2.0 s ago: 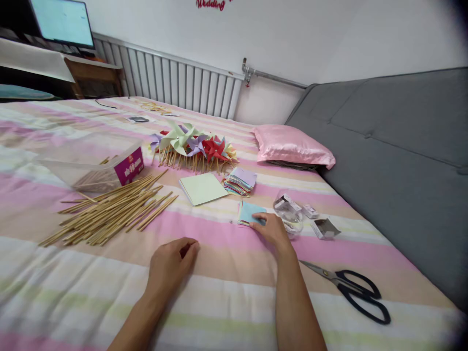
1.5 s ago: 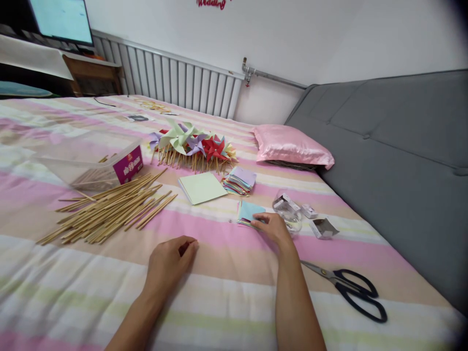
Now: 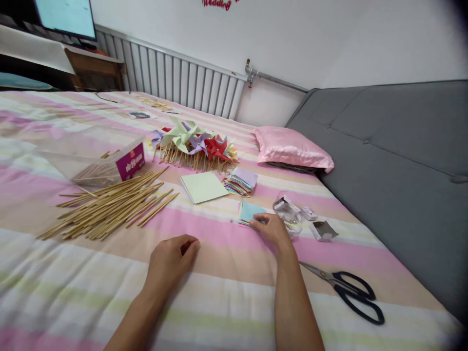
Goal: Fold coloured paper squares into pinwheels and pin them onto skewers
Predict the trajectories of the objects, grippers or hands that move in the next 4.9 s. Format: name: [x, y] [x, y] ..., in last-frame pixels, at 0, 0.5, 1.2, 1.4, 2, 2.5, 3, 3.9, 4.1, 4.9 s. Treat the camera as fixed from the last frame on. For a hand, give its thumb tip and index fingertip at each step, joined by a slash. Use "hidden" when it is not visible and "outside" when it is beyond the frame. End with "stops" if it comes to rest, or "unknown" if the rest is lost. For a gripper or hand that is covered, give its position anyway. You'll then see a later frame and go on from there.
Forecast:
right hand: [251, 222]/[253, 217] [246, 222]/[252, 214] [247, 220]/[251, 215] [248, 219]/[251, 216] [242, 225]/[251, 207] [247, 223]/[252, 208] stops

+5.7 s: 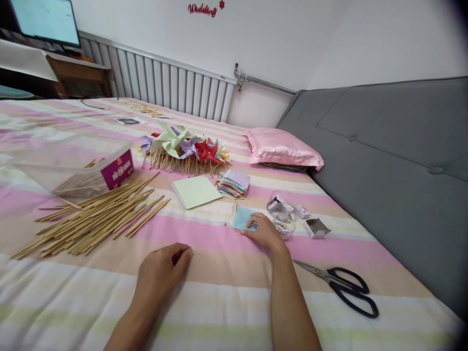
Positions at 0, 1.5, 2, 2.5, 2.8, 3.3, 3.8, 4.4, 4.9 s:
light blue paper square: [244, 217] [244, 217] [244, 217] [244, 217] [246, 217] [246, 215] [250, 213] [264, 202] [266, 200]
right hand: [243, 232]/[248, 228] [247, 230]/[248, 219] [247, 232]/[248, 219] [249, 231]/[248, 220] [249, 231]/[248, 220] [250, 228]/[247, 220] [257, 219]/[251, 222] [270, 210]/[271, 204] [270, 205]/[270, 208]

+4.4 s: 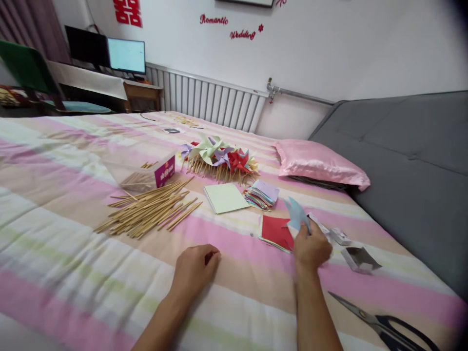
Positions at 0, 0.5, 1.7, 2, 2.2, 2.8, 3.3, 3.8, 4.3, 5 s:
light blue paper square: [298, 214] [301, 213] [222, 260] [222, 259] [223, 255] [217, 251] [215, 255] stops
left hand: [216, 254]/[220, 257] [214, 253]/[219, 257] [218, 241]/[226, 249] [214, 236]/[222, 247] [212, 237]/[220, 251] [213, 243]/[221, 245] [212, 240]/[219, 244] [210, 239]/[215, 242] [211, 239]/[216, 242] [213, 241]/[218, 246]
right hand: [304, 225]/[304, 218] [306, 219]/[304, 222] [230, 240]/[229, 236] [232, 236]/[233, 236] [233, 236]/[236, 236] [229, 240]/[237, 245] [227, 241]/[229, 239] [235, 236]/[229, 230] [233, 239]/[228, 237] [234, 247]/[229, 246]

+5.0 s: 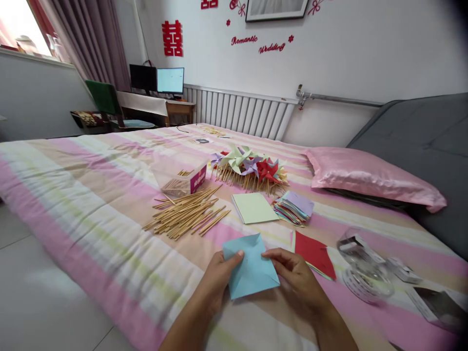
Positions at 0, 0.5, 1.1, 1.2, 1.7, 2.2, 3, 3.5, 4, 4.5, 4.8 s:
light blue paper square: [250, 265] [252, 269] [255, 271] [255, 271] [256, 270] [258, 272] [253, 263] [240, 249] [246, 250] [250, 253] [251, 252]
left hand: [248, 249]/[251, 255] [256, 253]/[255, 266] [257, 255]/[256, 272] [258, 256]/[257, 271] [262, 261]/[259, 269] [265, 269]/[261, 269] [257, 257]/[252, 261] [242, 243]/[238, 244] [248, 247]/[243, 256] [255, 251]/[251, 261] [256, 251]/[253, 260]
right hand: [269, 259]/[263, 257] [273, 278]/[268, 281] [263, 267]/[267, 272] [263, 269]/[268, 272] [264, 268]/[271, 272] [265, 266]/[271, 268] [279, 248]/[282, 235] [254, 275]/[244, 262] [255, 259]/[255, 265] [257, 254]/[261, 263] [258, 254]/[262, 265]

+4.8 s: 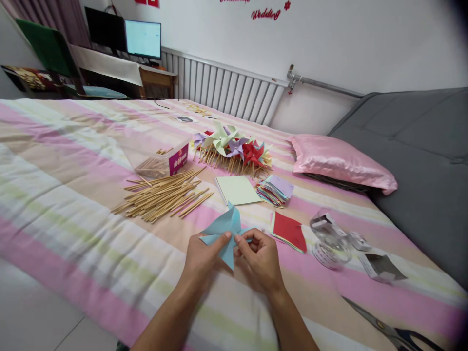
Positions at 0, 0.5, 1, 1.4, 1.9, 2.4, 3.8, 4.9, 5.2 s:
light blue paper square: [230, 234] [229, 234] [240, 237] [239, 248] [237, 253] [234, 250] [224, 233] [230, 234] [227, 233]
left hand: [235, 233]/[231, 241] [234, 232]/[230, 235] [233, 230]/[235, 239] [241, 241]/[238, 247] [241, 252]/[237, 252] [236, 248]/[234, 245] [225, 232]/[220, 235] [234, 235]/[230, 236] [230, 231]/[226, 233]
right hand: [236, 235]/[240, 246] [236, 236]/[245, 221] [246, 233]/[248, 239] [242, 244]/[250, 251] [240, 247]/[245, 252] [242, 240]/[245, 247] [230, 247]/[229, 248] [234, 240]/[237, 246] [239, 237]/[251, 229]

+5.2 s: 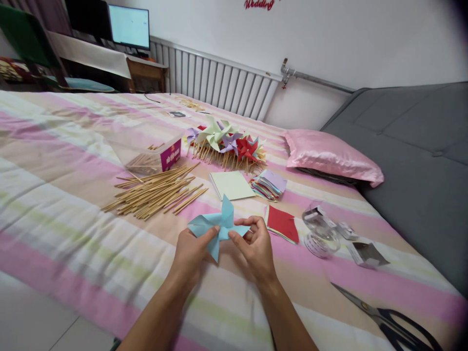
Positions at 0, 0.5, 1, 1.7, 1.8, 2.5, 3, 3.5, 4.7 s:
light blue paper square: [221, 227] [231, 232] [234, 248] [218, 232] [214, 229] [216, 224] [221, 224] [222, 224] [215, 224]
left hand: [223, 225]/[219, 228] [234, 231]/[231, 233] [236, 242]/[232, 243] [222, 230]/[219, 235] [215, 224]/[211, 230] [218, 223]/[212, 232] [222, 227]/[220, 234] [224, 228]/[222, 235] [213, 224]/[213, 232]
right hand: [232, 231]/[244, 223] [234, 230]/[234, 234] [236, 244]/[237, 245] [240, 232]/[242, 217] [244, 231]/[246, 220] [223, 238]/[224, 241] [225, 233]/[229, 243] [225, 234]/[227, 243] [255, 232]/[246, 231]

